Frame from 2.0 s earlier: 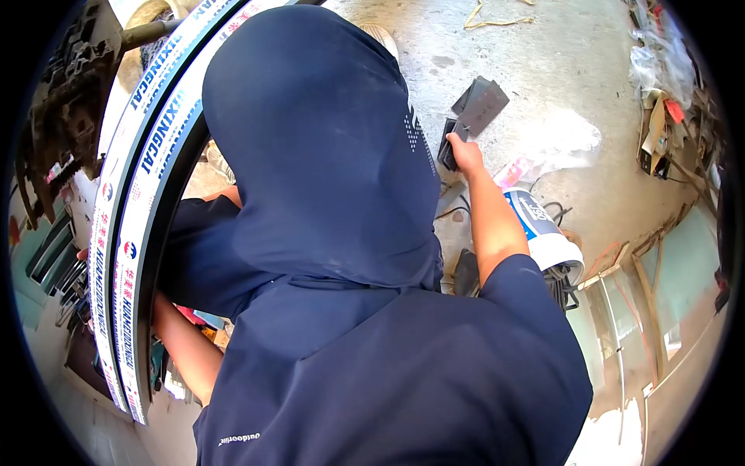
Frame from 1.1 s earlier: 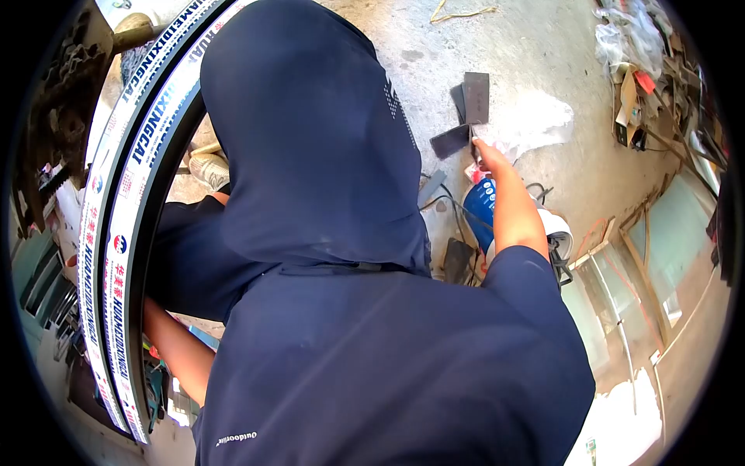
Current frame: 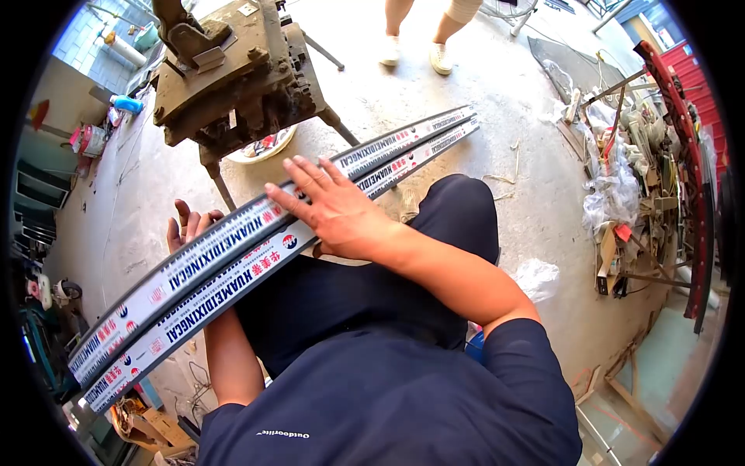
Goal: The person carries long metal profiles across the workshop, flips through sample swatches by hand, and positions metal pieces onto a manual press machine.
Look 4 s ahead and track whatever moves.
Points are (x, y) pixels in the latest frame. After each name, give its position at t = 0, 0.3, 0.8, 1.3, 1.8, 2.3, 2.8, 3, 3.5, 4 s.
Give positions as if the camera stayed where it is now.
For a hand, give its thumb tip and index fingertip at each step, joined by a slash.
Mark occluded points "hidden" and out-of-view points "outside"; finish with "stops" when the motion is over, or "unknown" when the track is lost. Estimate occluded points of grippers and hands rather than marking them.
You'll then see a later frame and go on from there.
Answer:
bundle of long metal profiles with printed white film: (285, 221) (265, 235) (247, 246) (179, 245) (194, 238) (301, 209) (283, 228) (266, 251) (272, 220) (281, 211)
left hand: (171, 224)/(184, 203) (178, 227)/(186, 210) (171, 227)/(183, 205) (92, 368)/(81, 319) (117, 368)/(63, 376) (143, 337)/(105, 267) (127, 342)/(105, 280) (123, 350)/(103, 290) (147, 295)/(125, 246) (173, 260)/(169, 211)
right hand: (312, 238)/(272, 187) (315, 236)/(272, 197) (318, 236)/(267, 193) (309, 200)/(268, 145) (304, 203)/(263, 152) (315, 213)/(273, 154) (317, 215)/(273, 158) (313, 219)/(269, 163) (327, 208)/(284, 151) (331, 208)/(295, 162)

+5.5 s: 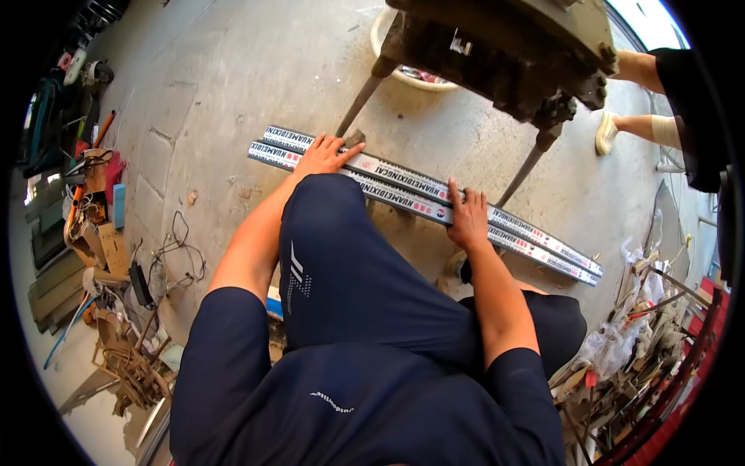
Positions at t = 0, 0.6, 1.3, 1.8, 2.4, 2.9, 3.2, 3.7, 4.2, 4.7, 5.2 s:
left hand: (342, 169)/(364, 143) (349, 176)/(363, 146) (368, 200)/(378, 169) (363, 207)/(374, 180) (326, 85)/(308, 59) outside (364, 25)/(339, 6) (375, 22)/(362, 8) (357, 7)/outside (366, 1)/outside (375, 1)/outside
right hand: (456, 221)/(454, 179) (448, 237)/(454, 211) (485, 265)/(499, 236) (478, 257)/(488, 223) (469, 254)/(480, 227) (473, 253)/(485, 227) (497, 208)/(505, 197) (525, 134)/(535, 134) (539, 140)/(541, 139) (523, 112)/(520, 113) (525, 139)/(523, 141)

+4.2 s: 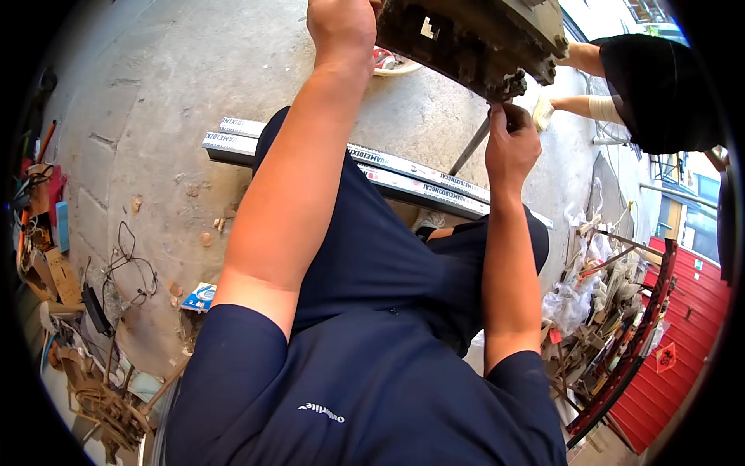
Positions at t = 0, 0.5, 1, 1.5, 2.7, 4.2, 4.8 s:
left hand: outside outside outside outside (389, 12)/(387, 7) (427, 67)/(417, 63) (414, 112)/(397, 100)
right hand: (500, 108)/(501, 108) (489, 84)/(484, 86) (486, 109)/(482, 111) (492, 106)/(491, 112) (441, 97)/(435, 107) (478, 108)/(474, 105) (441, 126)/(444, 127)

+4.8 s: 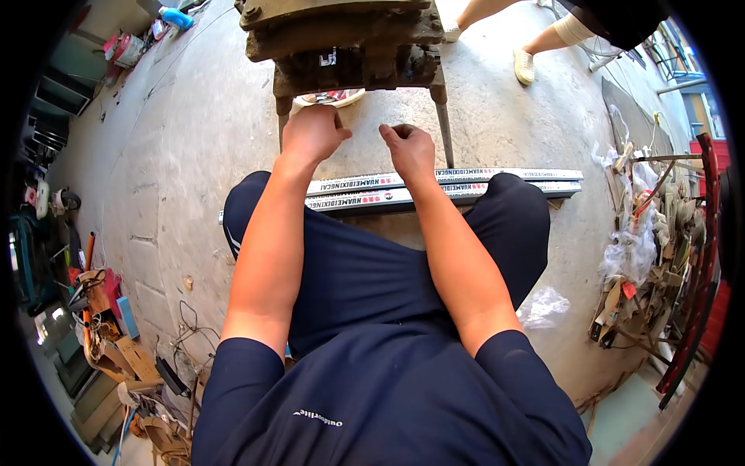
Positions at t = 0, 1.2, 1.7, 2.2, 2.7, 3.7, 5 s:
left hand: (348, 135)/(331, 131) (357, 132)/(345, 117) (366, 141)/(352, 127) (370, 137)/(344, 144) (271, 142)/(265, 132) (191, 76)/(184, 76) (187, 64)/(187, 56)
right hand: (384, 133)/(392, 131) (429, 112)/(429, 113) (394, 139)/(400, 141) (404, 173)/(402, 170) (395, 181)/(402, 174) outside outside

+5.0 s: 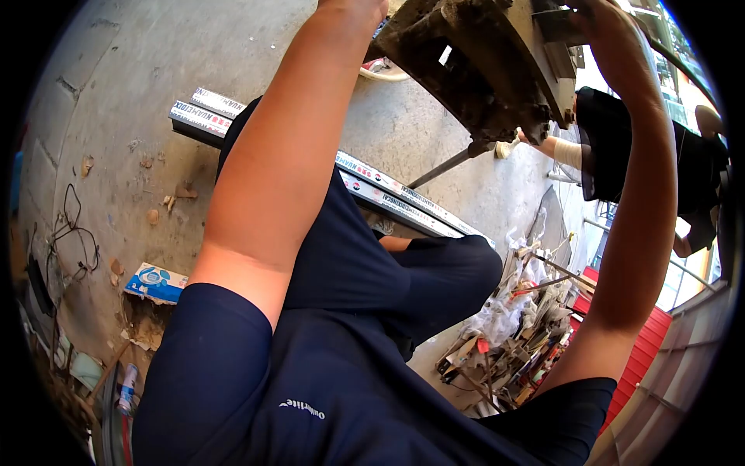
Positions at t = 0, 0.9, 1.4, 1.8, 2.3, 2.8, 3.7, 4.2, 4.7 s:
right hand: (597, 17)/(594, 15) (569, 10)/(579, 10) (594, 23)/(587, 12) (595, 24)/(590, 19) (591, 19)/(587, 12) (586, 24)/(590, 3) (590, 23)/(590, 14) (589, 30)/(590, 17) (505, 172)/(522, 172)

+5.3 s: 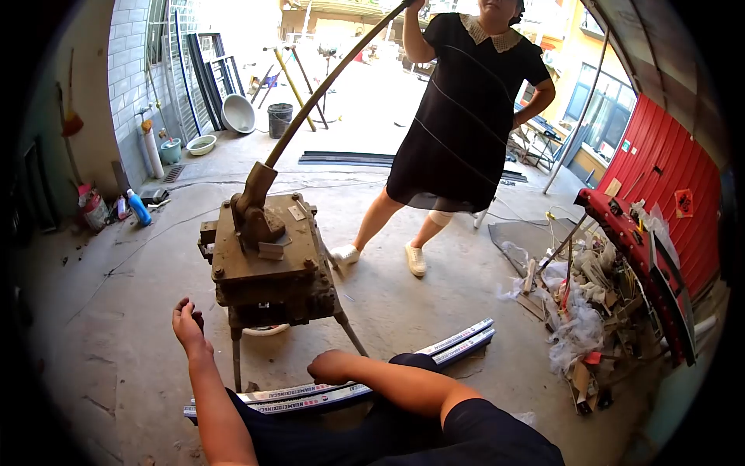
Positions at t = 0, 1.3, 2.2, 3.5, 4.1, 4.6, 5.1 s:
left hand: (189, 303)/(187, 298) (187, 316)/(186, 310) (200, 311)/(199, 306) (246, 238)/(245, 233) (248, 236)/(241, 231) (245, 233)/(234, 233) (250, 237)/(238, 233)
right hand: (321, 386)/(321, 378) (325, 388)/(321, 375) (330, 388)/(327, 375) (319, 374)/(316, 361) stops

